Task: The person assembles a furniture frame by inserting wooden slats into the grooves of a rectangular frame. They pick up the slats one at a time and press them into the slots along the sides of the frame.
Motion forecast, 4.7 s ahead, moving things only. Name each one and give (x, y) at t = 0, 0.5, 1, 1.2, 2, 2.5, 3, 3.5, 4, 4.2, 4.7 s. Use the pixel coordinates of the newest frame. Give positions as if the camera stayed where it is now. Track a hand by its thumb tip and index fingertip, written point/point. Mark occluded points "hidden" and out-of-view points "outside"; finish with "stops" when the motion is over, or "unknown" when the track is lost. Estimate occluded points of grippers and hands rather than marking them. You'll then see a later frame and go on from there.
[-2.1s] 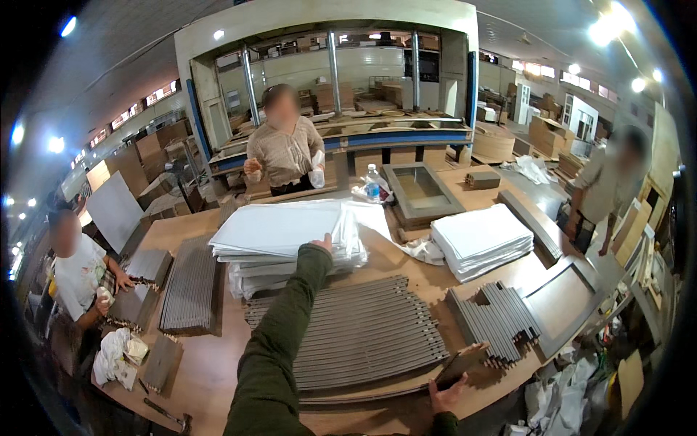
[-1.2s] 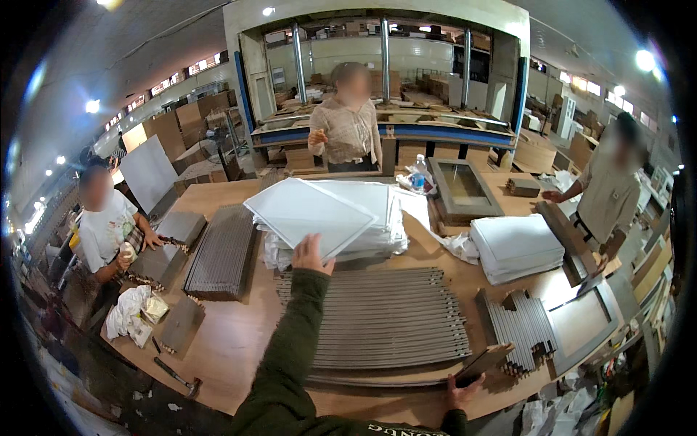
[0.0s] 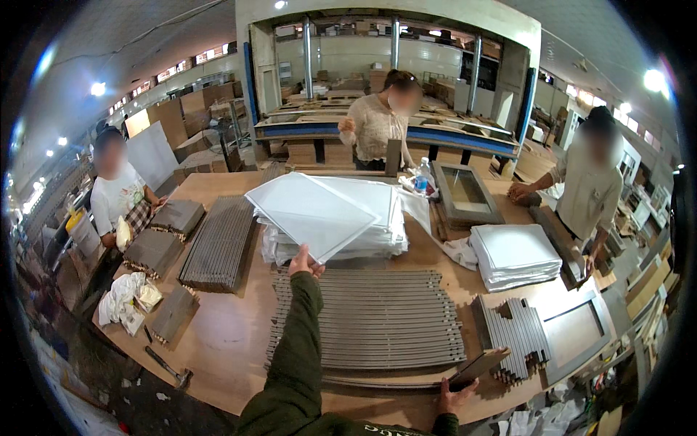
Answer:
clear glass pane: (311, 214) (314, 212) (313, 205) (312, 204) (341, 206) (406, 331) (420, 365) (403, 377) (423, 368) (415, 369) (427, 367)
white protective paper sheet: (311, 215) (314, 215) (313, 205) (312, 204) (354, 199) (562, 231) (562, 231) (562, 231) (562, 231) (562, 231) hidden
short grey dowelled slat: (477, 368) (477, 369) (475, 367) (475, 367) (470, 363) (475, 358) (492, 364) (492, 370) (509, 358) (515, 359) (514, 363)
left hand: (304, 248)/(309, 252) (322, 252)/(323, 256) (293, 241)/(293, 245) (292, 228)/(294, 234) (296, 192)/(297, 178) (316, 305)/(325, 283) (349, 368)/(385, 348) (349, 373)/(383, 360) (318, 362)/(338, 332) (318, 356)/(317, 319) (327, 341)/(324, 324)
right hand: (446, 381)/(478, 377) (445, 381)/(478, 380) (443, 380)/(476, 379) (443, 379)/(475, 379) (442, 376)/(473, 374) (454, 368)/(491, 350) (472, 365)/(501, 348) (477, 367)/(496, 361) (510, 343)/(521, 346) (527, 339)/(535, 344) (526, 344)/(548, 338)

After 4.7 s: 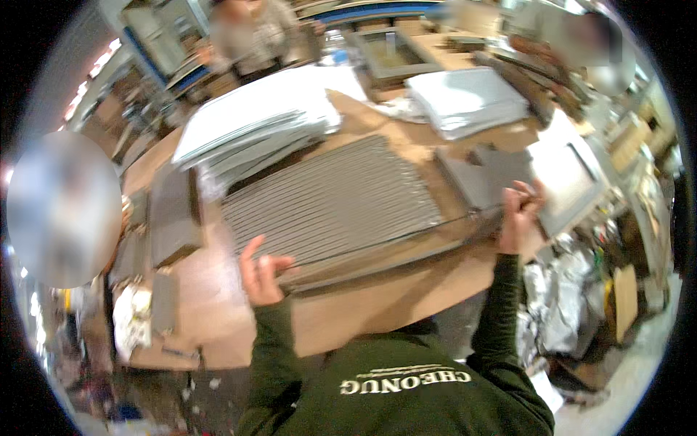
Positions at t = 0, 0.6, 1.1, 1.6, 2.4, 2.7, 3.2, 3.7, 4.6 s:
clear glass pane: (387, 245) (406, 248) (402, 254) (386, 250) (371, 251) (384, 249) (384, 259) (382, 257) (380, 254)
short grey dowelled slat: (499, 216) (498, 215) (499, 216) (484, 219) (476, 214) (487, 204) (489, 214) (494, 208) (494, 211)
left hand: (264, 255)/(259, 237) (254, 264)/(242, 244) (255, 261)/(236, 238) (228, 262)/(213, 247) (224, 274)/(226, 259) (240, 276)/(245, 263) (255, 291)/(265, 271) (229, 275)/(218, 270) (192, 302)/(183, 303)
right hand: (506, 191)/(531, 180) (518, 205)/(515, 196) (507, 196)/(515, 195) (502, 219)/(494, 202) (482, 211)/(486, 194) (499, 201)/(504, 183) (520, 184)/(521, 181) (519, 183)/(519, 174) (520, 184)/(523, 180)

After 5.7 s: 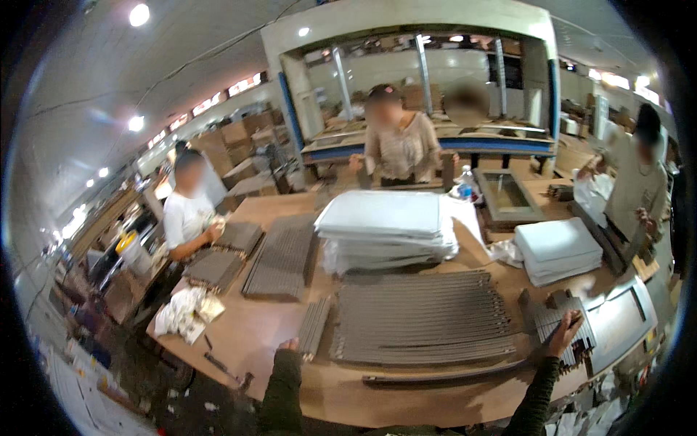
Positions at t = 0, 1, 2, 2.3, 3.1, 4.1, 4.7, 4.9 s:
clear glass pane: (457, 365) (457, 350) (455, 363) (450, 361) (458, 357) (458, 360) (455, 360) (448, 364)
short grey dowelled slat: hidden (285, 392) (318, 387) (338, 419) (356, 352) (363, 356) (363, 352) (363, 358)
left hand: (295, 339)/(295, 341) (293, 407)/(299, 398) (337, 390)/(316, 384) (339, 416)/(330, 410) (372, 361)/(349, 339) (380, 359)/(344, 336) (371, 361)/(342, 342) (355, 366)/(355, 354)

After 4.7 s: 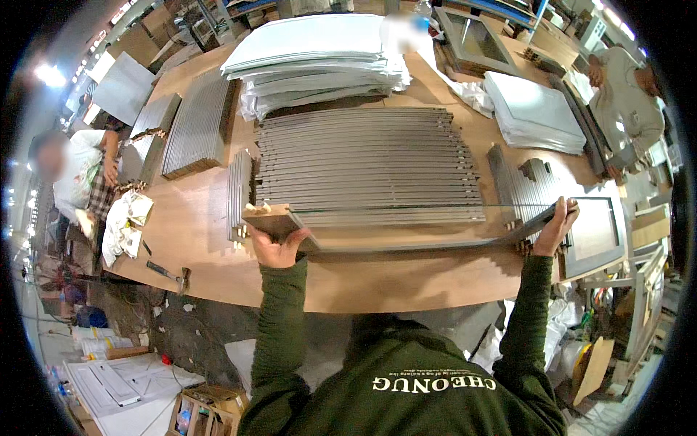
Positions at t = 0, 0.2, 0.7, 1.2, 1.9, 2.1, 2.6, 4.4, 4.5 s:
clear glass pane: (408, 229) (399, 233) (422, 246) (419, 235) (409, 258) (406, 254) (415, 237) (397, 215) (397, 214)
short grey dowelled slat: (536, 223) (532, 226) (527, 231) (530, 232) (524, 248) (522, 246) (525, 234) (505, 200) (505, 199)
short grey dowelled slat: (278, 223) (277, 233) (267, 273) (250, 286) (250, 286) (250, 286) (250, 286) (236, 242) (237, 240)
long grey grooved slat: hidden hidden hidden (354, 230) (364, 224) (373, 224) (390, 226) (436, 182) (434, 180)
left hand: (298, 230)/(260, 209) (277, 242)/(279, 223) (320, 256)/(279, 240) (244, 238)/(230, 227) (290, 231)/(284, 226) (292, 234)/(285, 231) (305, 241)/(299, 231) (225, 229)/(209, 195) (227, 226)/(211, 191)
right hand: (565, 197)/(565, 204) (567, 203)/(566, 203) (573, 216)/(568, 211) (569, 214)/(568, 210) (565, 245)/(565, 236) (565, 240)/(563, 232) (564, 220)/(562, 216) (500, 181)/(522, 178) (499, 182)/(522, 177)

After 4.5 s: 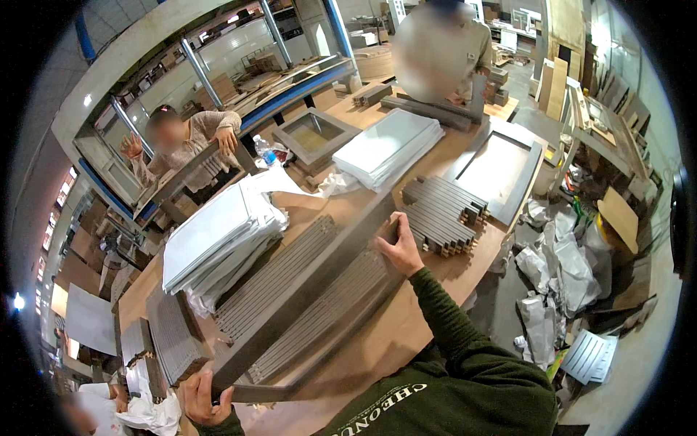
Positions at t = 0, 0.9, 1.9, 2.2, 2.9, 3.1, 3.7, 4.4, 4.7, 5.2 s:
clear glass pane: (316, 322) (319, 323) (317, 323) (317, 325) (314, 325) (308, 338) (274, 352) (284, 343) (308, 336) (316, 342)
short grey dowelled slat: (390, 245) (392, 251) (393, 254) (391, 252) (383, 259) (390, 259) (349, 312) (355, 298) (358, 292) (399, 283)
long grey grooved slat: (321, 358) (321, 358) (324, 357) (323, 361) (327, 351) (338, 349) (313, 361) (320, 361) (303, 378) (343, 344)
short grey dowelled slat: (237, 392) (238, 392) (242, 394) (240, 397) (241, 390) (241, 390) (234, 390) (233, 382) (228, 385) (251, 392)
long grey grooved slat: (307, 292) (305, 298) (300, 301) (303, 300) (294, 308) (300, 315) (248, 338) (244, 330) (272, 328) (299, 321)
left hand: (229, 389)/(206, 373) (235, 380)/(208, 386) (234, 374)/(206, 379) (233, 378)/(205, 383) (230, 378)/(201, 376) (215, 405)/(184, 392) (246, 369)/(229, 378) (245, 368)/(224, 378) (249, 367)/(230, 370) (342, 374)/(347, 362)
right hand: (375, 240)/(390, 219) (381, 241)/(392, 219) (397, 206)/(403, 170) (351, 150)/(346, 133) (343, 205)/(341, 197) (337, 217)/(341, 211) (250, 369)/(239, 349) (160, 386)/(114, 331) (224, 393)/(193, 361) (340, 310)/(313, 293)

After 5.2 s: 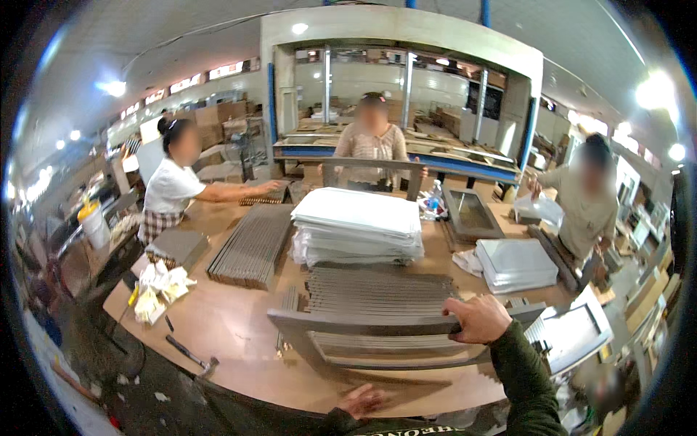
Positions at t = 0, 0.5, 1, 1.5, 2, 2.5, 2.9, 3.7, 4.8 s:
clear glass pane: (392, 349) (404, 278) (431, 357) (422, 348) (434, 349) (433, 364) (408, 396) (420, 423) (587, 347)
short grey dowelled slat: (485, 351) (392, 372) (321, 332) (290, 329) (307, 333) (313, 364) (321, 384) (340, 417) (549, 366)
long grey grooved slat: (397, 367) (270, 232) (447, 339) (428, 333) (441, 338) (436, 376) outside outside (587, 383)
short grey dowelled slat: (300, 340) (432, 153) (502, 348) (503, 341) (507, 337) (510, 349) (491, 384) (491, 417) (622, 332)
long grey grooved slat: (397, 325) (515, 268) (419, 376) (411, 368) (420, 363) (425, 354) (406, 358) (425, 385) (583, 319)
left hand: (365, 389)/(374, 384) (311, 319)/(274, 281) (426, 347)/(460, 319) (380, 352)/(402, 322) (384, 350)/(396, 324) (396, 372)/(411, 357) outside/(397, 423) (323, 429)/(310, 415) (542, 384)/(541, 372)
right hand: (458, 334)/(453, 311) (465, 333)/(476, 309) (396, 403)/(397, 397) (489, 350)/(506, 337) (479, 358)/(504, 347) (494, 362)/(505, 354) (500, 406)/(493, 395) outside (598, 375)/(597, 366)

